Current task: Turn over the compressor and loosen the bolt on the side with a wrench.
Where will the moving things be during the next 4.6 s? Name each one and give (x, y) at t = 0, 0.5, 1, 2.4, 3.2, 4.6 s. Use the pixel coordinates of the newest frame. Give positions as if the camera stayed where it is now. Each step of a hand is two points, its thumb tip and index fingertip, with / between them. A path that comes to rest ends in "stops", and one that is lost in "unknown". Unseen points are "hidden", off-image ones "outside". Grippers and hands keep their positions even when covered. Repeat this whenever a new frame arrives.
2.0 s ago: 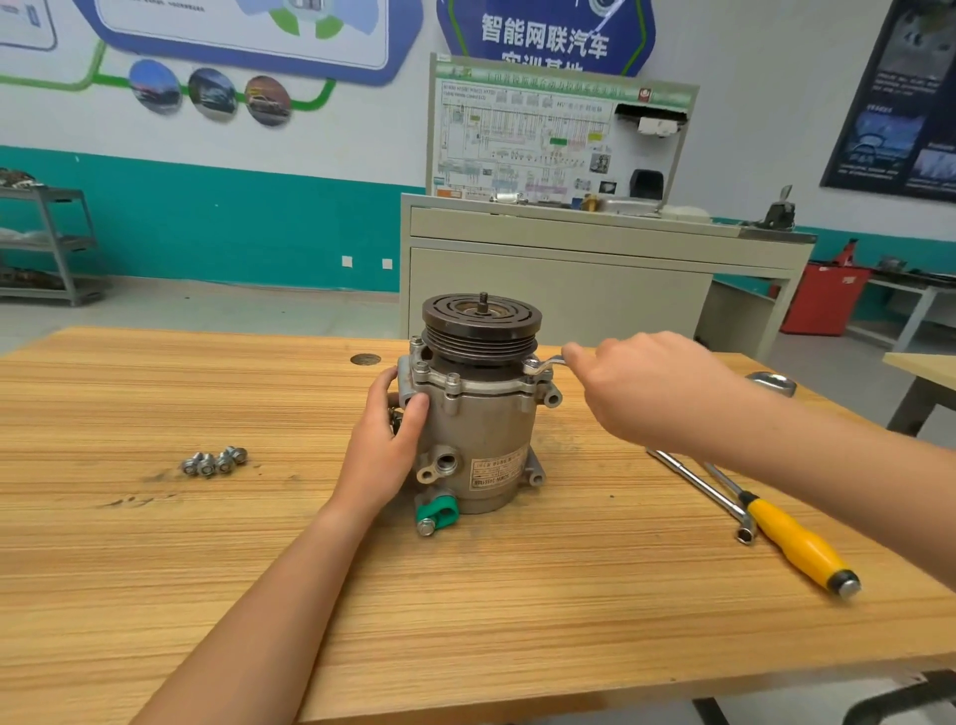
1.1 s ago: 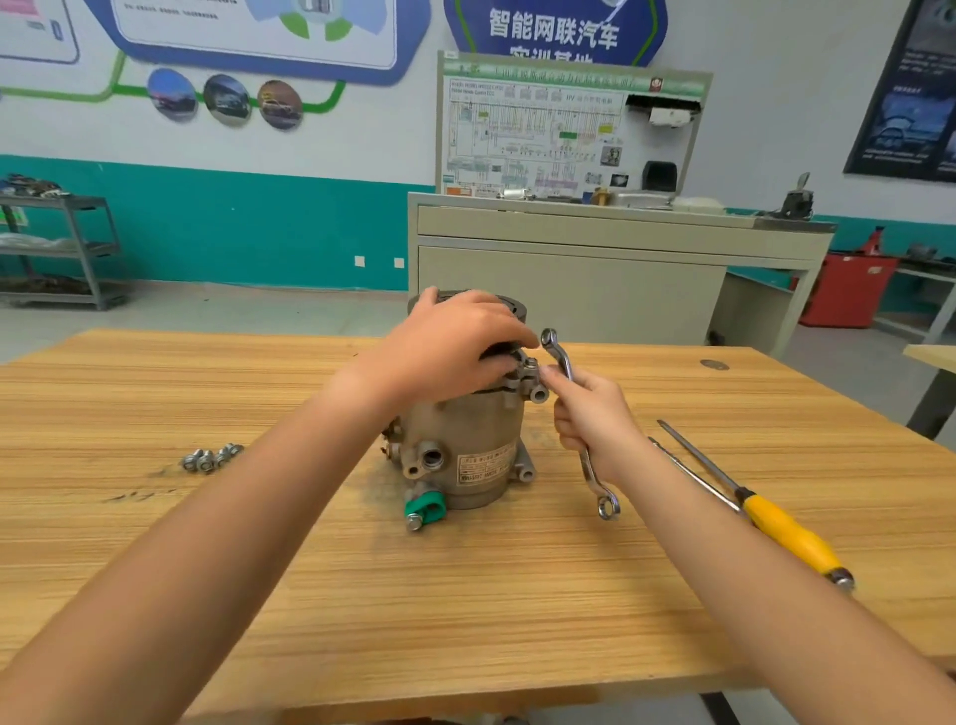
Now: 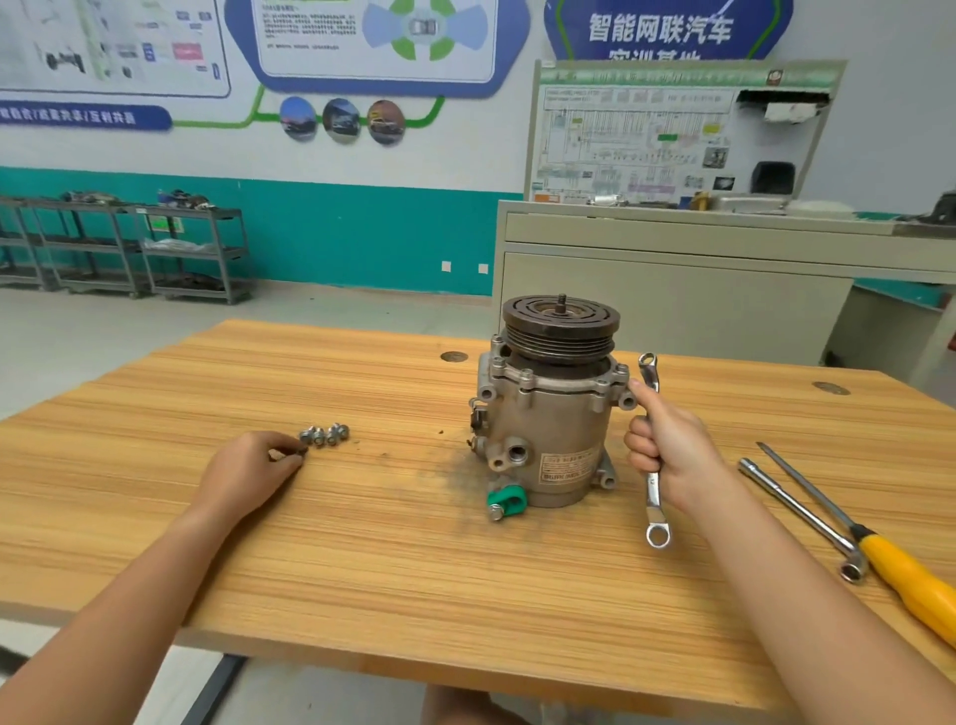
silver offset ring wrench: (653, 451) (677, 453) (692, 388) (720, 372) stops
small steel bolt: (279, 453) (301, 453) stops
left hand: (298, 461)/(297, 452) (544, 378)/(491, 337) (533, 365)/(492, 343) (512, 359)/(503, 350) (511, 365)/(487, 343) (464, 377)/(484, 374)
right hand: (622, 384)/(631, 398) (648, 382)/(648, 411) (655, 372)/(655, 372) (660, 374)/(643, 354) (701, 375)/(685, 349) (695, 375)/(672, 338)

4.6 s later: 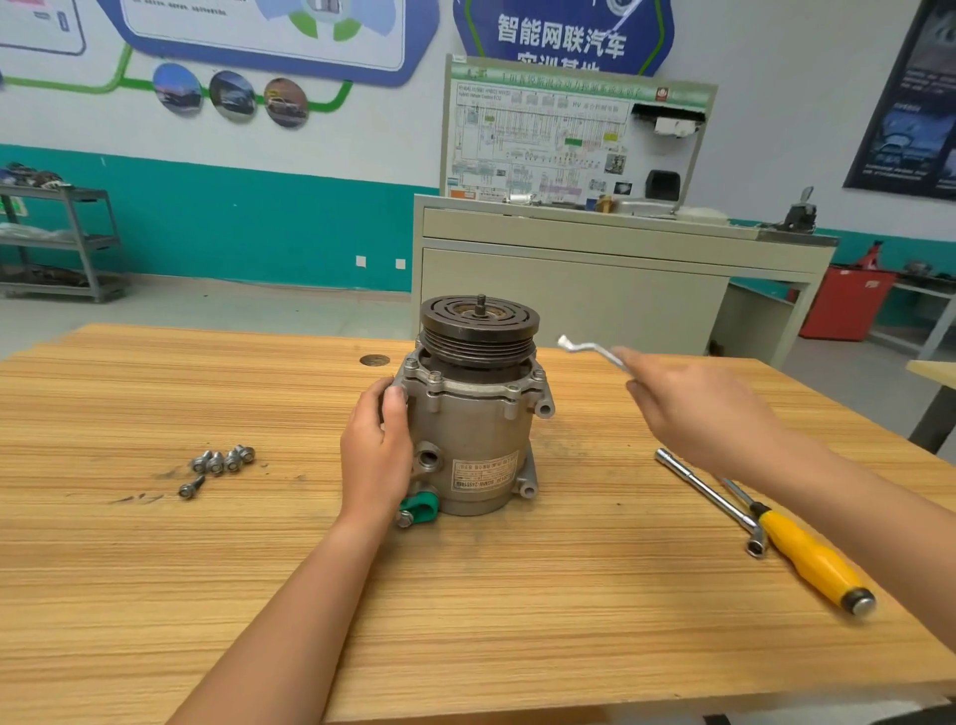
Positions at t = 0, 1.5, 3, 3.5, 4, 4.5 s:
silver offset ring wrench: (645, 374) (632, 406) (578, 343) (625, 370) (643, 405) (556, 335)
left hand: (389, 387)/(410, 381) (388, 394)/(403, 428) (387, 394)/(404, 423) stops
right hand: (621, 375)/(599, 338) (598, 386)/(579, 373) (589, 340)/(573, 339) (617, 373)/(590, 335) (623, 399)/(576, 339) (586, 358)/(560, 350)

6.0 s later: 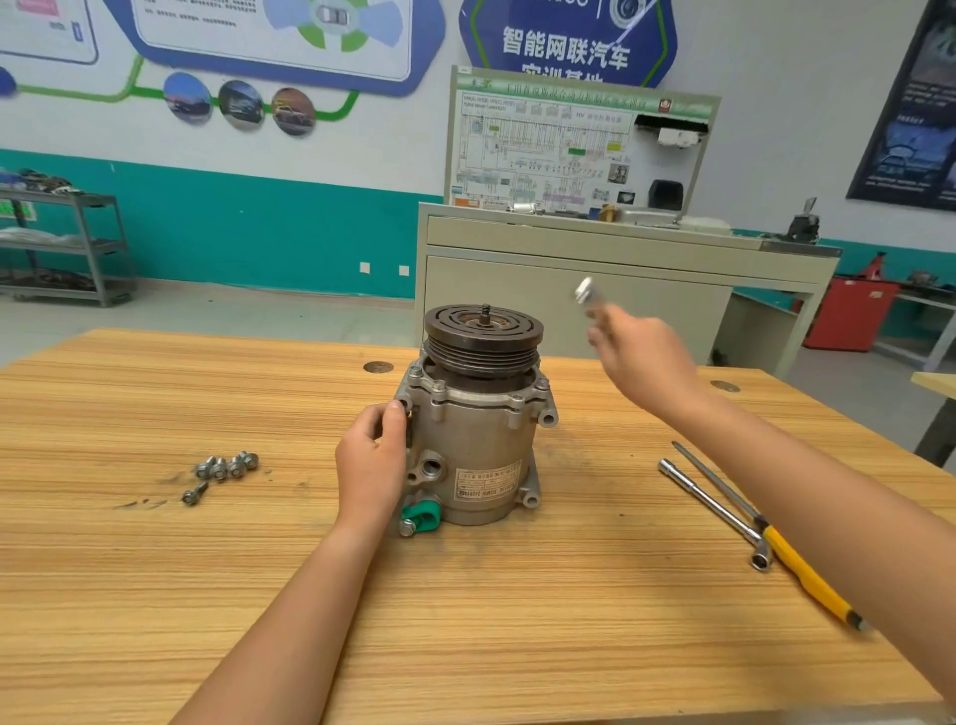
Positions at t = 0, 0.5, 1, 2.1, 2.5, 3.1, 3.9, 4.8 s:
silver offset ring wrench: (605, 323) (631, 400) (650, 404) (655, 410) (638, 414) (643, 404) (554, 347) (640, 418)
right hand: (593, 322)/(589, 313) (640, 396)/(584, 354) (632, 394)/(574, 342) (647, 398)/(575, 335) (622, 406)/(562, 332) (626, 393)/(557, 336) (563, 341)/(542, 338) (606, 408)/(566, 340)

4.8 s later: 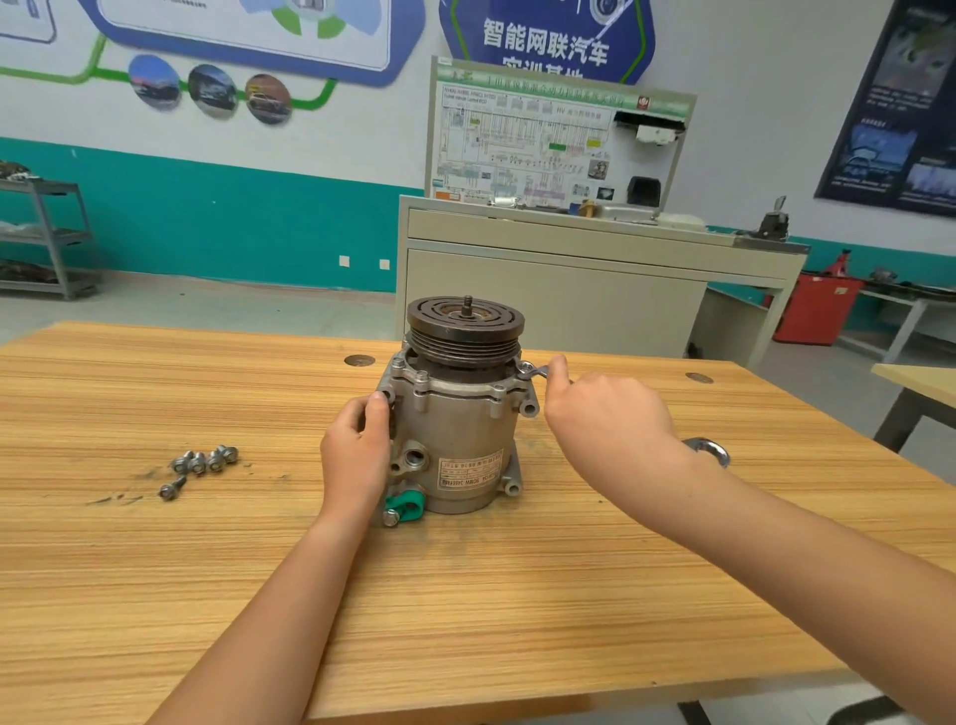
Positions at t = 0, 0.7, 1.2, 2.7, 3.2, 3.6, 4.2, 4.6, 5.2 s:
silver offset ring wrench: (617, 407) (590, 308) (625, 399) (631, 374) (630, 383) (613, 379) (563, 344) (612, 326) (615, 395)
right hand: (585, 397)/(546, 331) (575, 307)/(569, 296) (605, 391)/(570, 350) (591, 369)/(578, 366) (592, 376)/(576, 365) (574, 376)/(559, 362) (575, 343)/(552, 334) (593, 304)/(592, 286) (607, 392)/(554, 344)

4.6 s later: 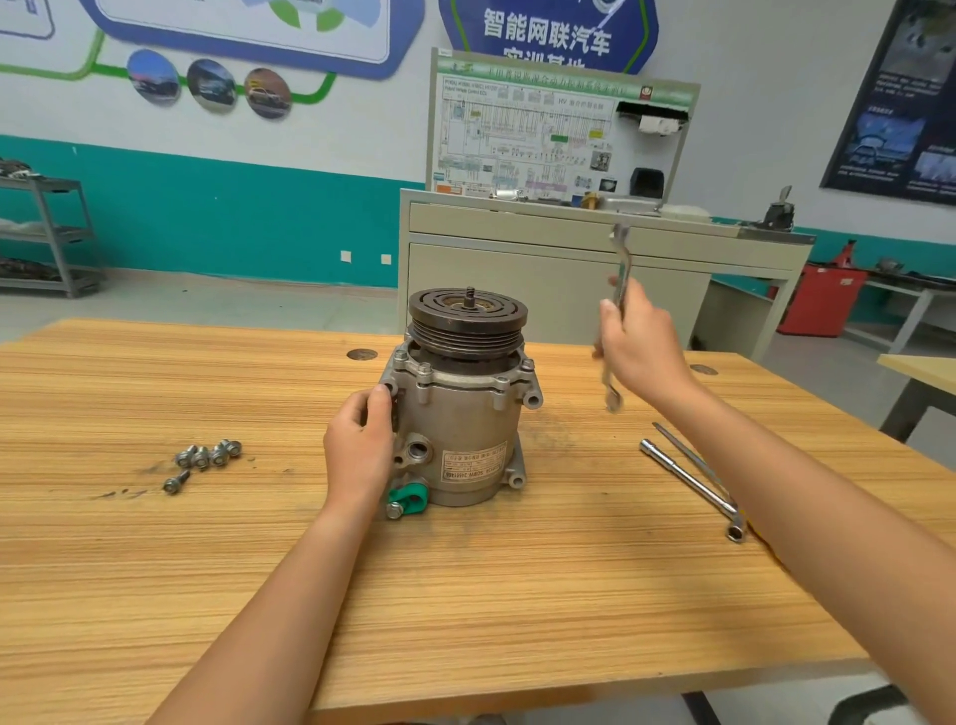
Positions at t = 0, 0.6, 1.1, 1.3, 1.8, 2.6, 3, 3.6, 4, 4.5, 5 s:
silver offset ring wrench: (617, 317) (621, 385) (617, 364) (613, 348) (599, 305) (633, 379) (631, 352) (610, 311) (635, 378) (549, 331) (613, 356)
right hand: (597, 294)/(596, 277) (612, 383)/(558, 334) (611, 354)/(552, 328) (611, 345)/(583, 335) (582, 314)/(581, 294) (599, 368)/(564, 345) (608, 342)/(575, 331) (598, 321)/(589, 290) (600, 362)/(562, 340) (564, 326)/(538, 321) (609, 354)/(579, 320)

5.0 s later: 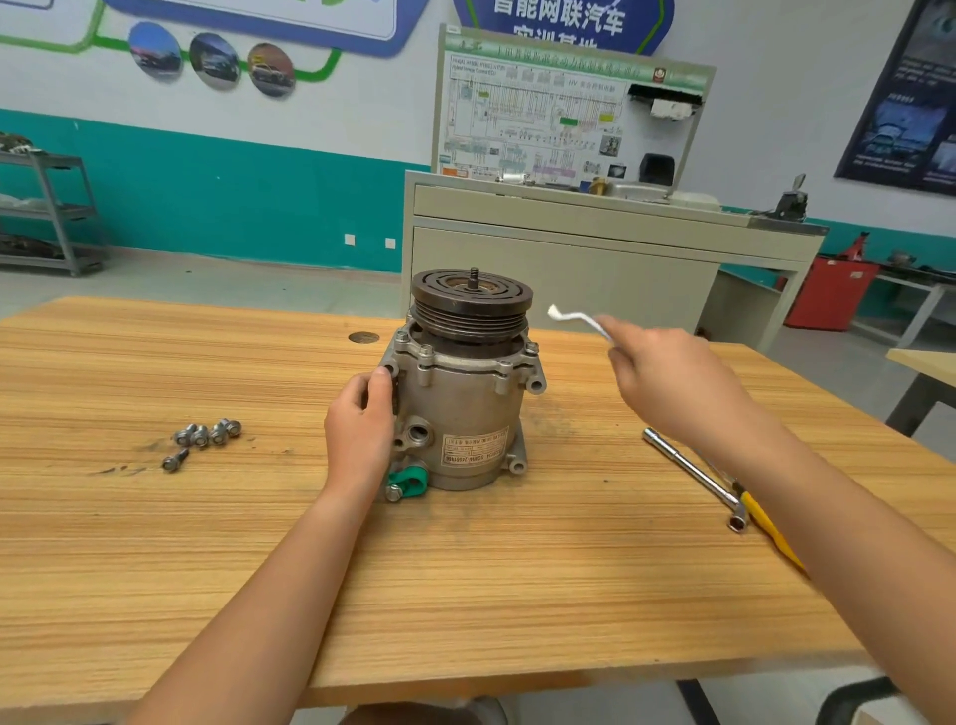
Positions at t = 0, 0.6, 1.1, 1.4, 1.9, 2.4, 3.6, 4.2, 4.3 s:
silver offset ring wrench: (618, 342) (644, 363) (541, 318) (609, 341) (625, 378) (535, 311) (599, 314) (616, 372) (614, 372)
right hand: (615, 340)/(584, 305) (608, 359)/(570, 325) (549, 316)/(522, 298) (600, 353)/(586, 303) (595, 368)/(561, 311) (551, 308)/(521, 297) (600, 313)/(573, 308) (601, 363)/(576, 333) (606, 366)/(572, 332)

